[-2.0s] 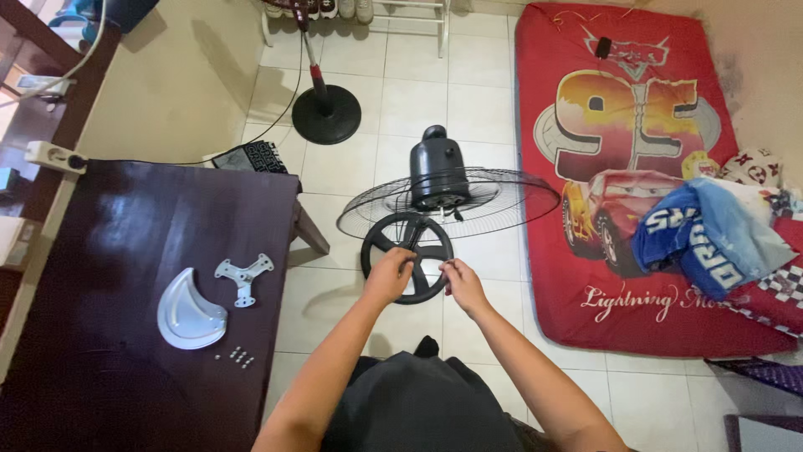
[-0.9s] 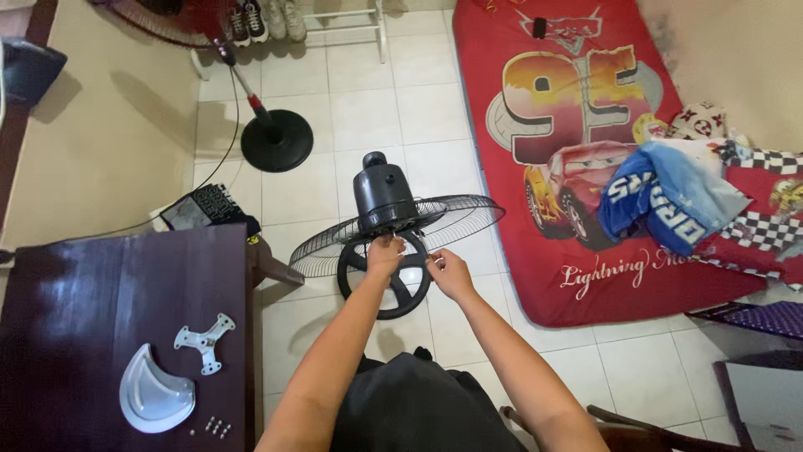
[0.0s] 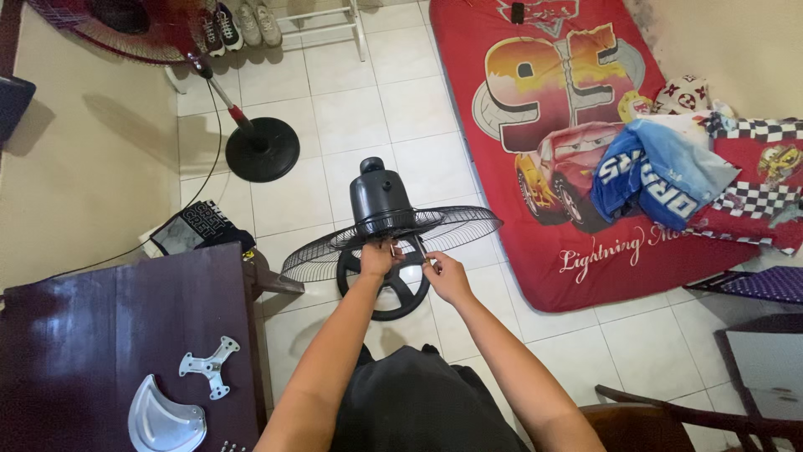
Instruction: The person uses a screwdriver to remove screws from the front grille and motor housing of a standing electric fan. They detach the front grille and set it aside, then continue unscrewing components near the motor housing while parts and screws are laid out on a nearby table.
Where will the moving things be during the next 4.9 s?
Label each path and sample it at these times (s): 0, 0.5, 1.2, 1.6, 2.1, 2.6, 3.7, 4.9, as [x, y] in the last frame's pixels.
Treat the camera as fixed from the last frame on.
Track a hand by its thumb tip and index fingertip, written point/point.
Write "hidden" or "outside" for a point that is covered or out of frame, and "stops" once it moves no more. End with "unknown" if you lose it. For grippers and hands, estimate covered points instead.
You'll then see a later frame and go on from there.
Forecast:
amber-handled screwdriver: [429, 259] [428, 259] [423, 258] [421, 259] [417, 258] [425, 280] [424, 273] [423, 265]
left hand: [390, 236]/[397, 244] [389, 235]/[397, 243] [399, 243]/[401, 244] [402, 248]/[400, 248] [396, 244]/[397, 244] [390, 247]/[396, 253] [394, 255]/[397, 253] [400, 248]/[394, 241]
right hand: [425, 265]/[426, 259] [423, 265]/[425, 259] [427, 260]/[415, 272] [420, 261]/[420, 280] [418, 259]/[417, 277] [427, 272]/[418, 279] [428, 270]/[418, 283] [430, 260]/[421, 275]

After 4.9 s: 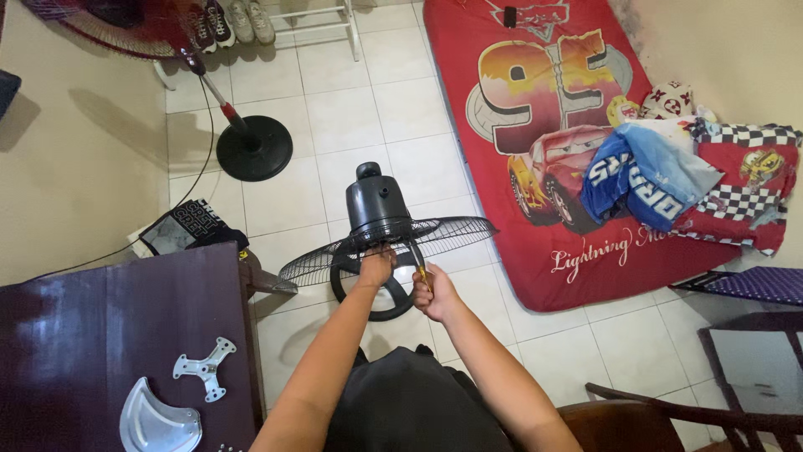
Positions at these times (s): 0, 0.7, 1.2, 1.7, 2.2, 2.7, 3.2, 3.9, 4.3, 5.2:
right hand: [427, 263]/[418, 278] [414, 276]/[419, 276] [420, 275]/[411, 281] [415, 277]/[414, 281] [419, 277]/[406, 287] [413, 278]/[418, 281] [420, 277]/[413, 282] [421, 272]/[409, 282] [415, 276]/[413, 276] [415, 278]/[412, 279]

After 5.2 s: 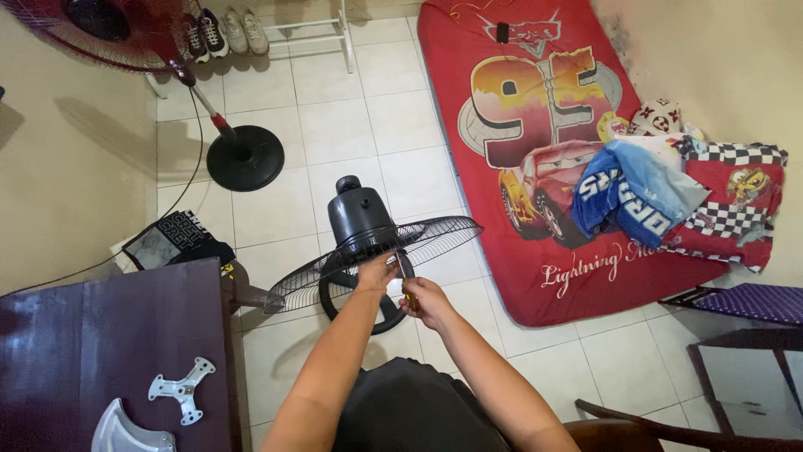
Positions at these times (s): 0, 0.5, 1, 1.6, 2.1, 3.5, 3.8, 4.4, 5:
amber-handled screwdriver: [408, 288] [407, 288] [421, 276] [427, 273] [430, 270] [342, 363] [294, 420] outside outside
black wire rear fan grille: [375, 256] [374, 258] [390, 249] stops
small metal screw: hidden hidden hidden hidden hidden [343, 376] [297, 440] outside outside
left hand: [387, 250]/[394, 244] [387, 248]/[390, 247] [398, 253]/[404, 253] [403, 245]/[409, 243] [410, 242]/[411, 242] [346, 379]/[344, 375] [302, 438]/[306, 436] outside outside
right hand: [407, 284]/[404, 285] [402, 285]/[408, 288] [419, 276]/[424, 279] [427, 277]/[428, 278] [431, 273]/[435, 278] [345, 382]/[344, 376] [300, 440]/[302, 433] outside outside

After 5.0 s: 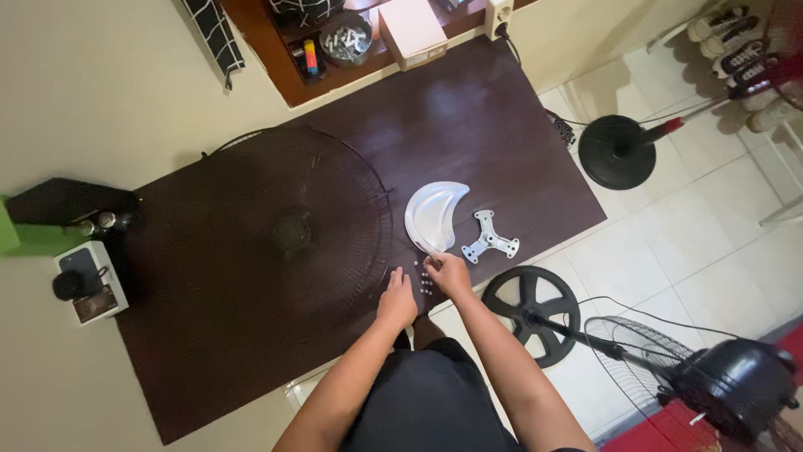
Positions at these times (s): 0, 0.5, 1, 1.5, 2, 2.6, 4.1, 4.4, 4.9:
amber-handled screwdriver: [432, 259] [422, 250] [421, 251] [466, 266] [591, 390] [638, 430] [633, 415] [633, 414] [643, 417]
black wire rear fan grille: [671, 389] [671, 389] [671, 389] [671, 389] [671, 389] [671, 389] [662, 411] stops
small metal screw: [412, 285] [384, 260] [384, 260] hidden hidden hidden hidden hidden hidden
left hand: [408, 297]/[404, 275] [403, 280]/[402, 276] [403, 289]/[401, 278] [443, 286]/[443, 280] [538, 374]/[542, 372] [587, 345]/[582, 311] [660, 354]/[671, 353] [660, 356]/[674, 355] [650, 361]/[680, 361]
right hand: [427, 267]/[428, 261] [419, 259]/[419, 253] [417, 259]/[419, 255] [459, 273]/[462, 268] [584, 386]/[582, 390] [632, 433]/[626, 428] [635, 418]/[637, 408] [632, 416]/[635, 407] [652, 417]/[638, 407]

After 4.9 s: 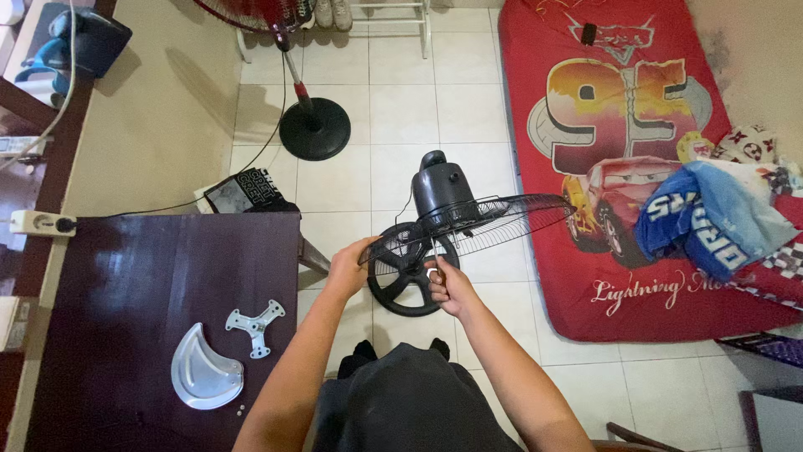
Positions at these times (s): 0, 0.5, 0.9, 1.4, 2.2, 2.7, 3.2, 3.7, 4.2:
left hand: [371, 259]/[378, 237] [368, 255]/[375, 241] [367, 251]/[373, 237] [361, 255]/[368, 236] [361, 256]/[369, 237] [359, 253]/[368, 236] [358, 253]/[367, 236] [358, 253]/[368, 234] [354, 253]/[352, 238]
right hand: [440, 259]/[429, 266] [436, 254]/[436, 273] [445, 258]/[435, 275] [432, 268]/[426, 276] [438, 266]/[428, 276] [431, 271]/[432, 275] stops

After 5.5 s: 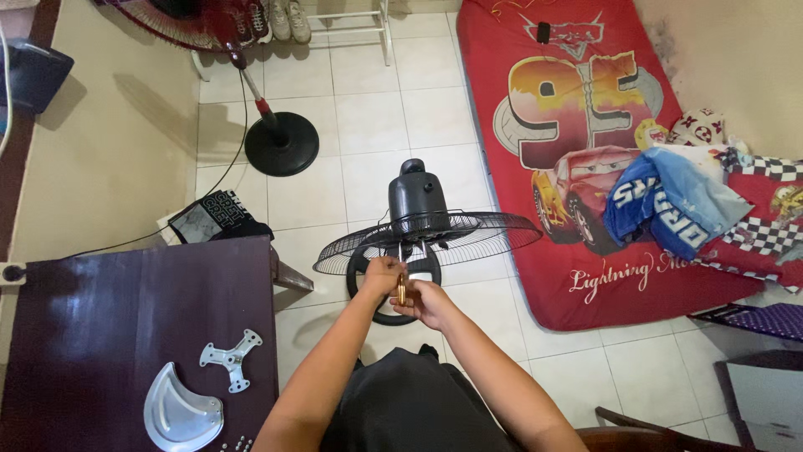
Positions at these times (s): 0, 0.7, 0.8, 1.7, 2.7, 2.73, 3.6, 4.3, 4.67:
amber-handled screwdriver: [401, 281] [404, 284] [401, 283] [405, 280] [408, 273] [408, 273] [411, 283] [393, 316] [340, 393]
small metal screw: hidden hidden hidden hidden hidden hidden hidden [377, 323] [339, 394]
left hand: [404, 264]/[404, 267] [408, 263]/[403, 267] [405, 264]/[403, 267] [407, 260]/[410, 265] [402, 244]/[403, 243] [402, 244]/[403, 243] [396, 248]/[400, 249] [380, 327]/[381, 322] [343, 394]/[342, 387]
right hand: [411, 282]/[400, 285] [406, 280]/[403, 285] [414, 281]/[403, 287] [412, 282]/[403, 285] [405, 288]/[410, 285] [405, 288]/[409, 285] [412, 302]/[410, 292] [383, 325]/[376, 314] [338, 401]/[331, 401]

